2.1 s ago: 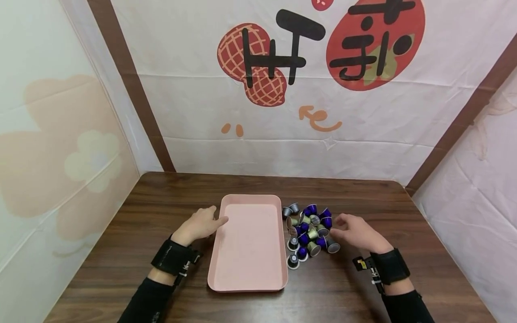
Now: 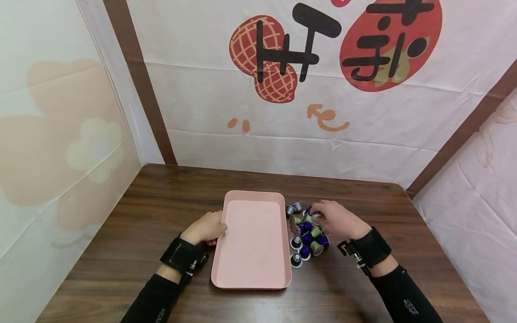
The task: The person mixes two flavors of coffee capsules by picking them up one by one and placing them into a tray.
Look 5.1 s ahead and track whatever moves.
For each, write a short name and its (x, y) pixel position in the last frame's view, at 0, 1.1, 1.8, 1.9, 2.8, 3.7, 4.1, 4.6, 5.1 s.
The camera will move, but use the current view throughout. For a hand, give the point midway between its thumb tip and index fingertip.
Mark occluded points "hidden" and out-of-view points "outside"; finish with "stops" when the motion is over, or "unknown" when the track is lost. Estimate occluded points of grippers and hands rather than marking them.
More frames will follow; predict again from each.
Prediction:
dark coffee capsule with silver lid: (317, 217) (271, 208) (276, 211) stops
blue coffee capsule: hidden hidden hidden hidden (329, 214) (336, 217) (338, 216) (330, 209) (300, 219)
right hand: (300, 218) (257, 207) (264, 206) (270, 206) (317, 216) (322, 218) (322, 219) (314, 212) (282, 223)

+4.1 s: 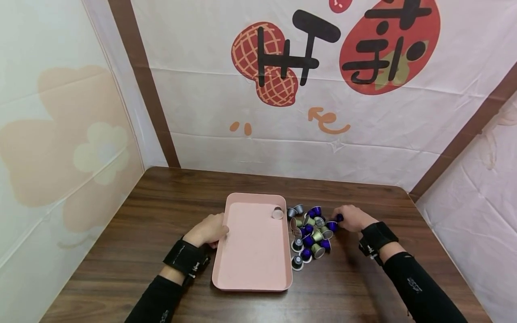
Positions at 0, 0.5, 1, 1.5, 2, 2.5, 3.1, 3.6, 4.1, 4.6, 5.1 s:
blue coffee capsule: (339, 218) (331, 211) (300, 220) (271, 235) (249, 244) (242, 252) (238, 259) stops
right hand: (324, 221) (315, 214) (283, 224) (256, 238) (237, 247) (232, 254) (252, 240) (290, 227) (320, 221) (322, 224) (317, 228)

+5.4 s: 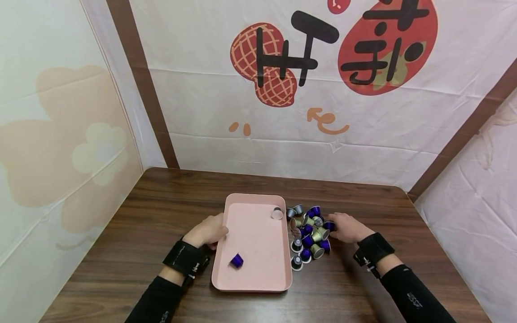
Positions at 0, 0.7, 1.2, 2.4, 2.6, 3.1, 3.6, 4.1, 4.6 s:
blue coffee capsule: (329, 226) (331, 218) (312, 217) (264, 237) (261, 238) (252, 254) stops
right hand: (316, 227) (318, 220) (300, 218) (252, 240) (249, 241) (252, 236) (286, 224) (311, 221) (312, 233)

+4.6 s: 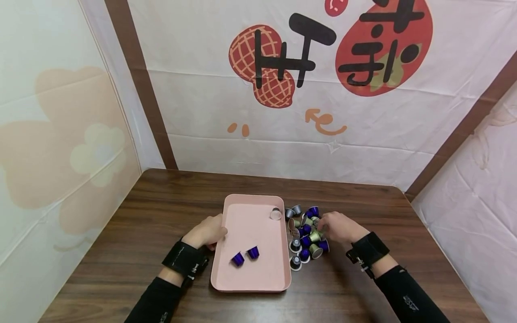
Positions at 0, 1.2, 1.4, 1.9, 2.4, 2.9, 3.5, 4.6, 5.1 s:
light green coffee capsule: (322, 231) (326, 230) (325, 227) (309, 226) (288, 229) (275, 235) (265, 241) (275, 241) (275, 241)
right hand: (310, 233) (313, 229) (312, 226) (295, 225) (274, 228) (260, 236) (252, 240) (292, 226) (309, 234)

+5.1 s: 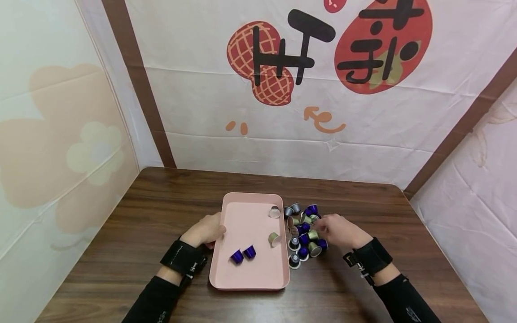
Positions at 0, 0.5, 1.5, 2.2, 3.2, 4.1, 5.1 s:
blue coffee capsule: (322, 243) (321, 242) (326, 242) (305, 231) (265, 230) (248, 240) (248, 240)
right hand: (307, 233) (308, 243) (310, 246) (289, 234) (251, 234) (255, 224) (300, 214)

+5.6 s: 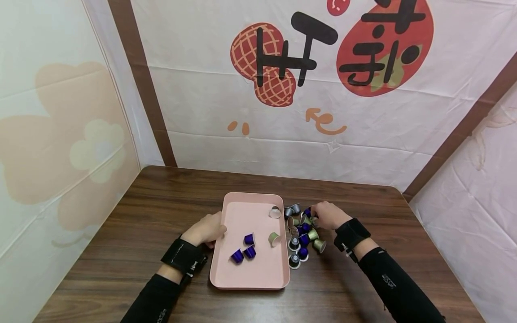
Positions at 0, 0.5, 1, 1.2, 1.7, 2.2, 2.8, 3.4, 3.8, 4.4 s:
blue coffee capsule: (316, 221) (318, 225) (321, 226) (320, 224) (306, 220) (282, 214) (258, 216) (240, 218) stops
right hand: (306, 219) (305, 224) (307, 225) (305, 223) (291, 220) (268, 216) (245, 218) (238, 219) (253, 216) (293, 205)

